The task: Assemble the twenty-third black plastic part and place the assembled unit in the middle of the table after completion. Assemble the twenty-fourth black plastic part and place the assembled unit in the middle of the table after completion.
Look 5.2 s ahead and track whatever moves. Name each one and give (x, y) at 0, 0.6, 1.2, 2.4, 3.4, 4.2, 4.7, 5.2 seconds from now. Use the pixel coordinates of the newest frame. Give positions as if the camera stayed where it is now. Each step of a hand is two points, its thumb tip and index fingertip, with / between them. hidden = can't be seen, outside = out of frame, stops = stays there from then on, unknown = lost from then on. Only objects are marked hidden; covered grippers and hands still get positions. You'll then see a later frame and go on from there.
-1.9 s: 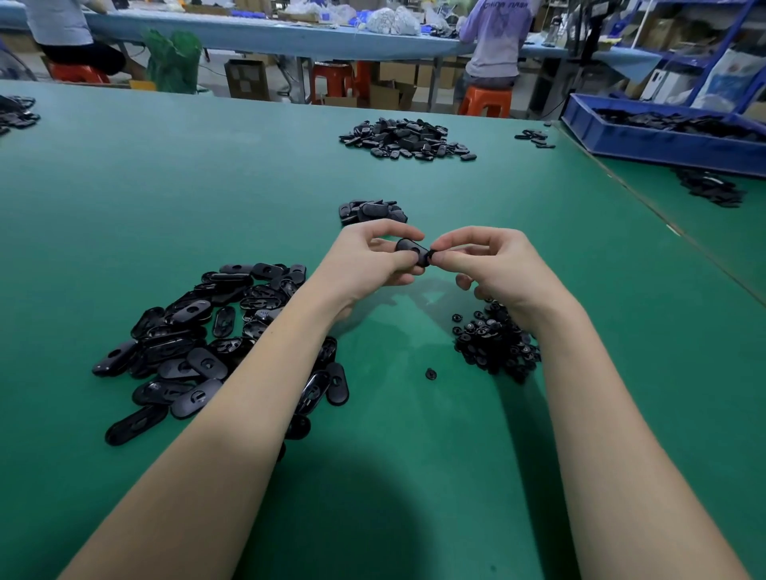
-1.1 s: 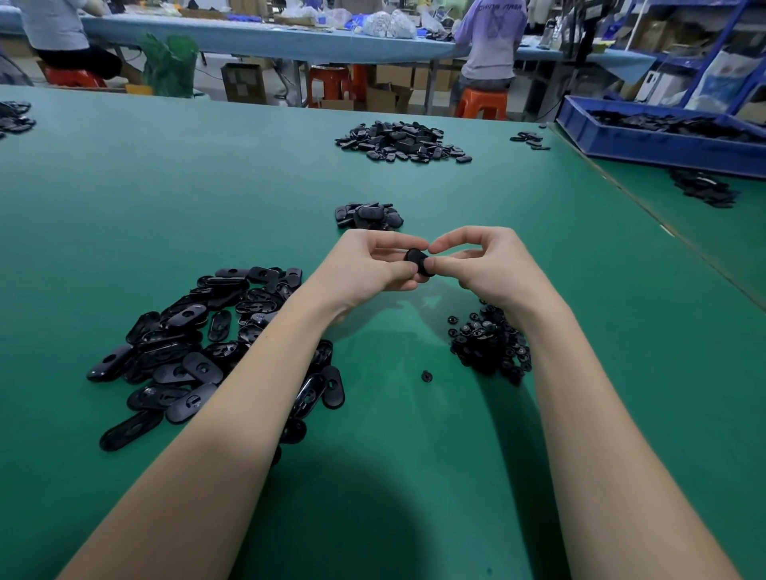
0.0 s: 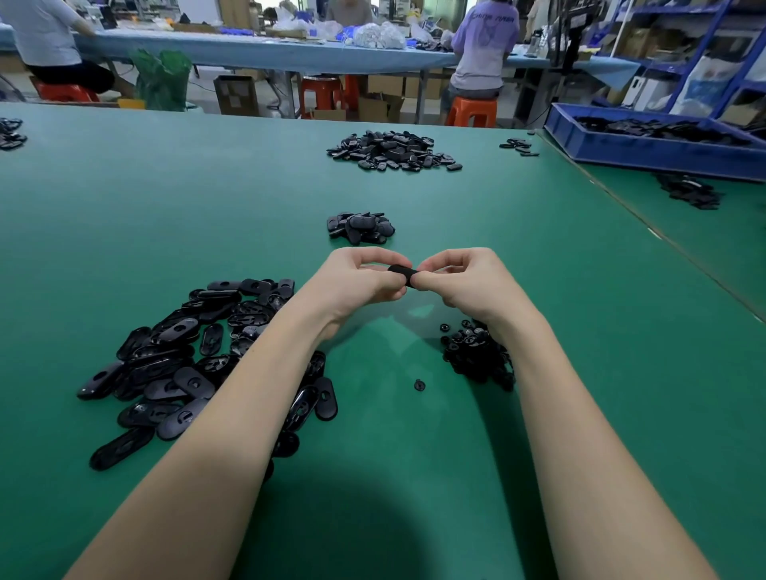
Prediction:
black oval plastic plate: (403, 275) (403, 277) (399, 282) (360, 244) hidden hidden hidden hidden
black oval plastic plate: hidden hidden hidden hidden (360, 292) (395, 278) (394, 276) (402, 277)
left hand: (398, 287)/(406, 271) (401, 291)/(405, 279) (392, 290)/(399, 276) (352, 248)/(358, 254) (366, 278)/(380, 277) (382, 288)/(392, 265) (392, 286)/(383, 266) (402, 290)/(395, 269)
right hand: (411, 277)/(418, 279) (406, 284)/(420, 288) (410, 260)/(421, 267) (404, 269)/(403, 280) (376, 276)/(370, 285) (433, 329)/(438, 320) (421, 289)/(419, 285) (412, 276)/(414, 278)

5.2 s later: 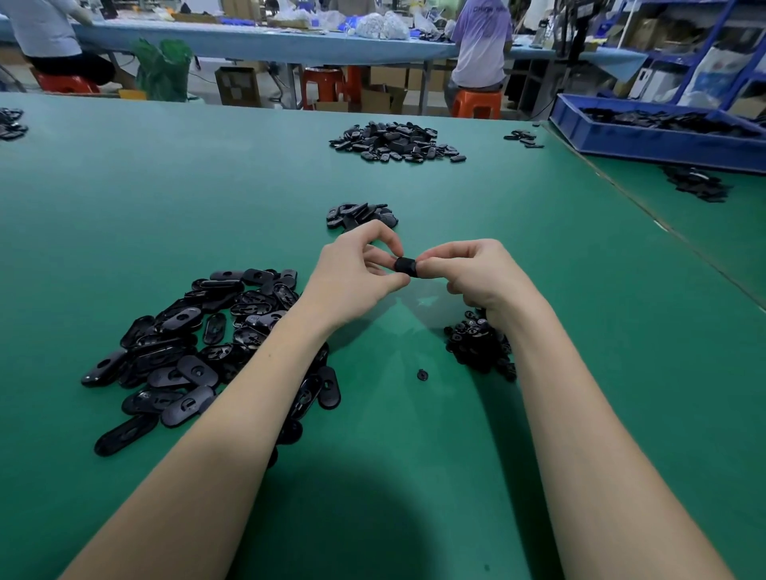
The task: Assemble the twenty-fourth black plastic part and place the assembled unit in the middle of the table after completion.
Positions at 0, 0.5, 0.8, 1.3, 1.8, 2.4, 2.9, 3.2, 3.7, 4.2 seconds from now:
black oval plastic plate: (406, 267) (404, 261) (399, 267) (400, 268) (402, 269) (398, 277) (374, 218) (367, 214) hidden hidden
left hand: (406, 279)/(399, 258) (404, 274)/(405, 252) (402, 275)/(402, 263) (402, 279)/(398, 266) (400, 281)/(398, 270) (392, 286)/(397, 273) (377, 222)/(374, 220) (370, 214)/(365, 213) (339, 244)/(348, 251) (338, 316)/(352, 300)
right hand: (416, 265)/(418, 267) (410, 262)/(417, 263) (403, 265)/(415, 269) (408, 271)/(417, 274) (408, 274)/(416, 275) (407, 274)/(412, 273) (414, 272)/(413, 276) (410, 274)/(410, 278) (394, 280)/(394, 285) (396, 283)/(395, 288)

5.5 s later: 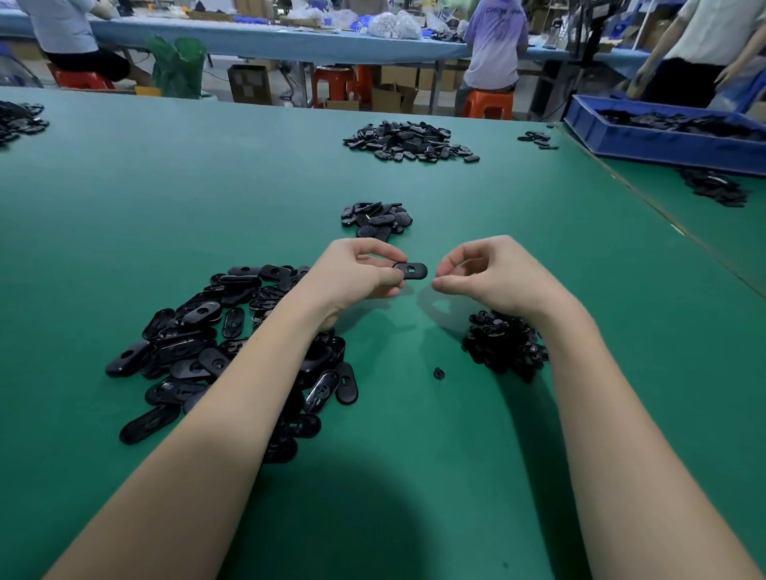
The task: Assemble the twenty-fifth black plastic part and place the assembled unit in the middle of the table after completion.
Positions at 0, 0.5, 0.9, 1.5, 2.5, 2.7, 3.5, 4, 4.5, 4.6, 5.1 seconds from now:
black oval plastic plate: (410, 271) (415, 271) (414, 274) (413, 272) (419, 286) (420, 280) (414, 278) (407, 273) stops
left hand: (398, 278)/(402, 266) (405, 281)/(407, 267) (404, 282)/(405, 269) (406, 281)/(409, 268) (404, 286)/(419, 278) (409, 281)/(419, 271) (407, 280)/(409, 269) stops
right hand: (433, 280)/(440, 281) (431, 268)/(431, 266) (434, 265)/(435, 263) (421, 268)/(423, 269) (424, 282)/(428, 266) (422, 279)/(434, 265) (410, 268)/(421, 278) (414, 276)/(421, 282) stops

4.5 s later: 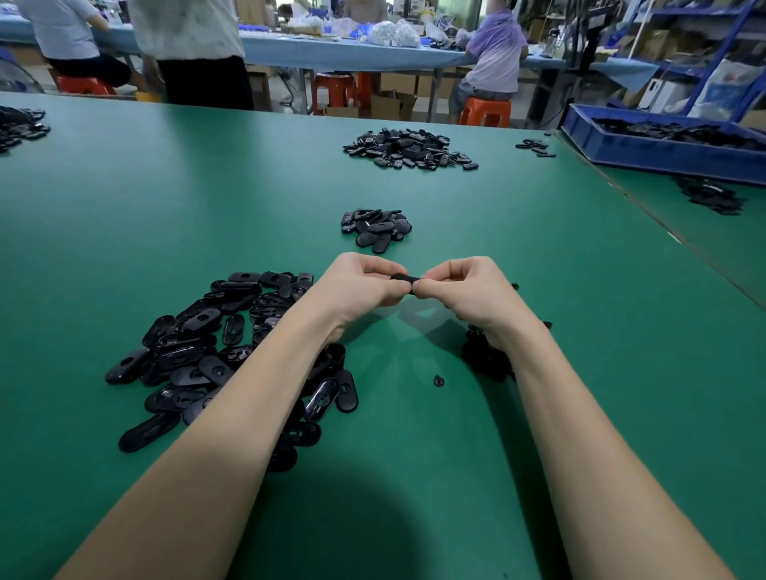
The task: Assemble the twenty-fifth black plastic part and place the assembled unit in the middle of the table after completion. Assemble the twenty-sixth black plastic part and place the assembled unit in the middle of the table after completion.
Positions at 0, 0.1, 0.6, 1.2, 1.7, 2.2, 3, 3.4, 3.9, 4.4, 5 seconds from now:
black oval plastic plate: (406, 279) (405, 279) (405, 279) (395, 252) (379, 219) hidden hidden hidden hidden hidden hidden
black oval plastic plate: hidden hidden hidden hidden hidden hidden (378, 281) (393, 266) (403, 269) stops
left hand: (406, 290)/(407, 280) (406, 289)/(407, 280) (407, 292)/(406, 281) (396, 258)/(391, 248) (392, 218)/(379, 214) (352, 281)/(352, 281) (363, 275)/(396, 264) (386, 275)/(395, 260) (388, 270)/(394, 264) (390, 275)/(394, 267) (392, 283)/(398, 270)
right hand: (413, 286)/(422, 290) (413, 285)/(423, 287) (413, 287)/(421, 290) (426, 272)/(430, 275) (421, 279)/(420, 283) (405, 290)/(404, 295) (464, 271)/(458, 279) (467, 326)/(472, 319) (463, 305)/(466, 307) (435, 297)/(436, 295) (424, 277)/(422, 273)

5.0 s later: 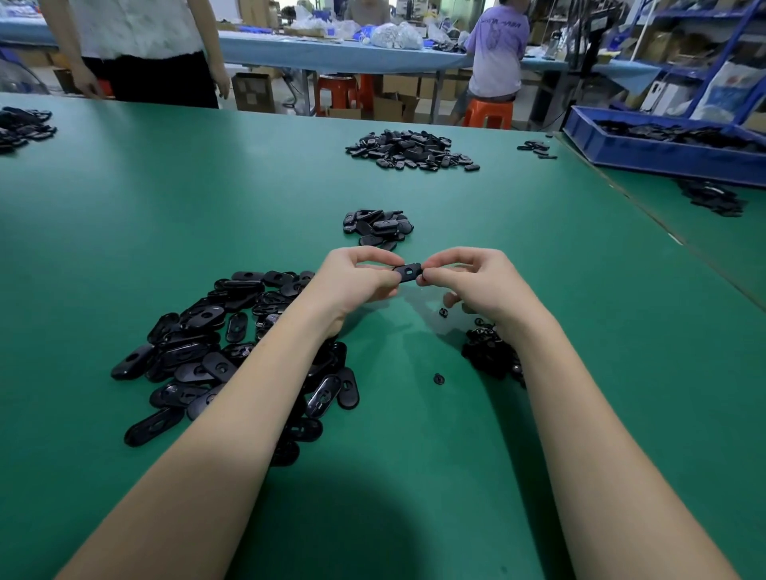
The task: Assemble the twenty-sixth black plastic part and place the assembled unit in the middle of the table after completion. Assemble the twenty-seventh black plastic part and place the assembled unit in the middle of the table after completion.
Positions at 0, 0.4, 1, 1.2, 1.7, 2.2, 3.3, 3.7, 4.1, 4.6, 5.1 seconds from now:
black oval plastic plate: (407, 273) (411, 274) (415, 273) (412, 274) (412, 272) (414, 276) (379, 219) hidden hidden hidden hidden
black oval plastic plate: hidden hidden hidden hidden hidden hidden hidden hidden hidden (351, 321) (400, 284)
left hand: (394, 283)/(400, 270) (399, 282)/(404, 271) (406, 281)/(413, 269) (401, 279)/(410, 270) (409, 282)/(412, 272) (414, 283)/(414, 276) (379, 213)/(382, 215) (377, 235)/(376, 244) (382, 252)/(382, 270) (386, 249)/(388, 277) (406, 274)/(411, 276)
right hand: (425, 276)/(424, 273) (426, 275)/(426, 273) (421, 270)/(425, 266) (414, 269)/(425, 266) (420, 277)/(428, 280) (419, 281)/(432, 286) (431, 280)/(430, 284) (398, 297)/(399, 302) (320, 327)/(344, 318) (359, 319)/(366, 313) (414, 287)/(410, 278)

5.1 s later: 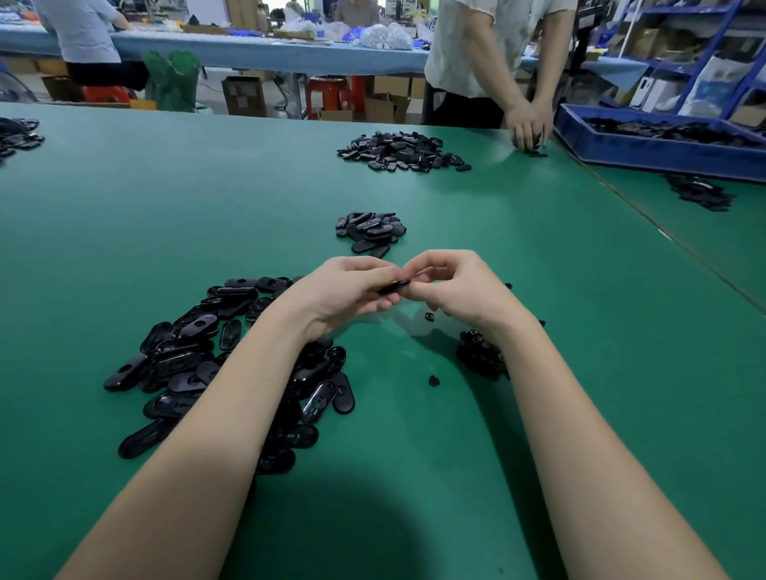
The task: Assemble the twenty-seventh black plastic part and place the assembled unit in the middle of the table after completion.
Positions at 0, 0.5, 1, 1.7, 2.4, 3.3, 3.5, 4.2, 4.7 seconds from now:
black oval plastic plate: (393, 287) (390, 288) (392, 287) (401, 285) (403, 286) (398, 283) (398, 283) (378, 232) (365, 221)
small black round insert: (430, 317) (423, 301) (416, 285) (408, 283) hidden hidden hidden hidden hidden
left hand: (399, 277)/(404, 279) (382, 304)/(396, 284) (388, 294)/(396, 282) (397, 291)/(401, 280) (394, 293)/(404, 280) (397, 293)/(400, 282) (398, 292)/(399, 282) (379, 236)/(376, 229) (375, 220)/(365, 217)
right hand: (407, 290)/(403, 281) (431, 307)/(433, 309) (421, 282)/(420, 281) (410, 284)/(410, 282) (404, 286)/(416, 281) (404, 288)/(414, 290) (403, 288)/(415, 288) (417, 276)/(418, 279) (416, 279)/(414, 284)

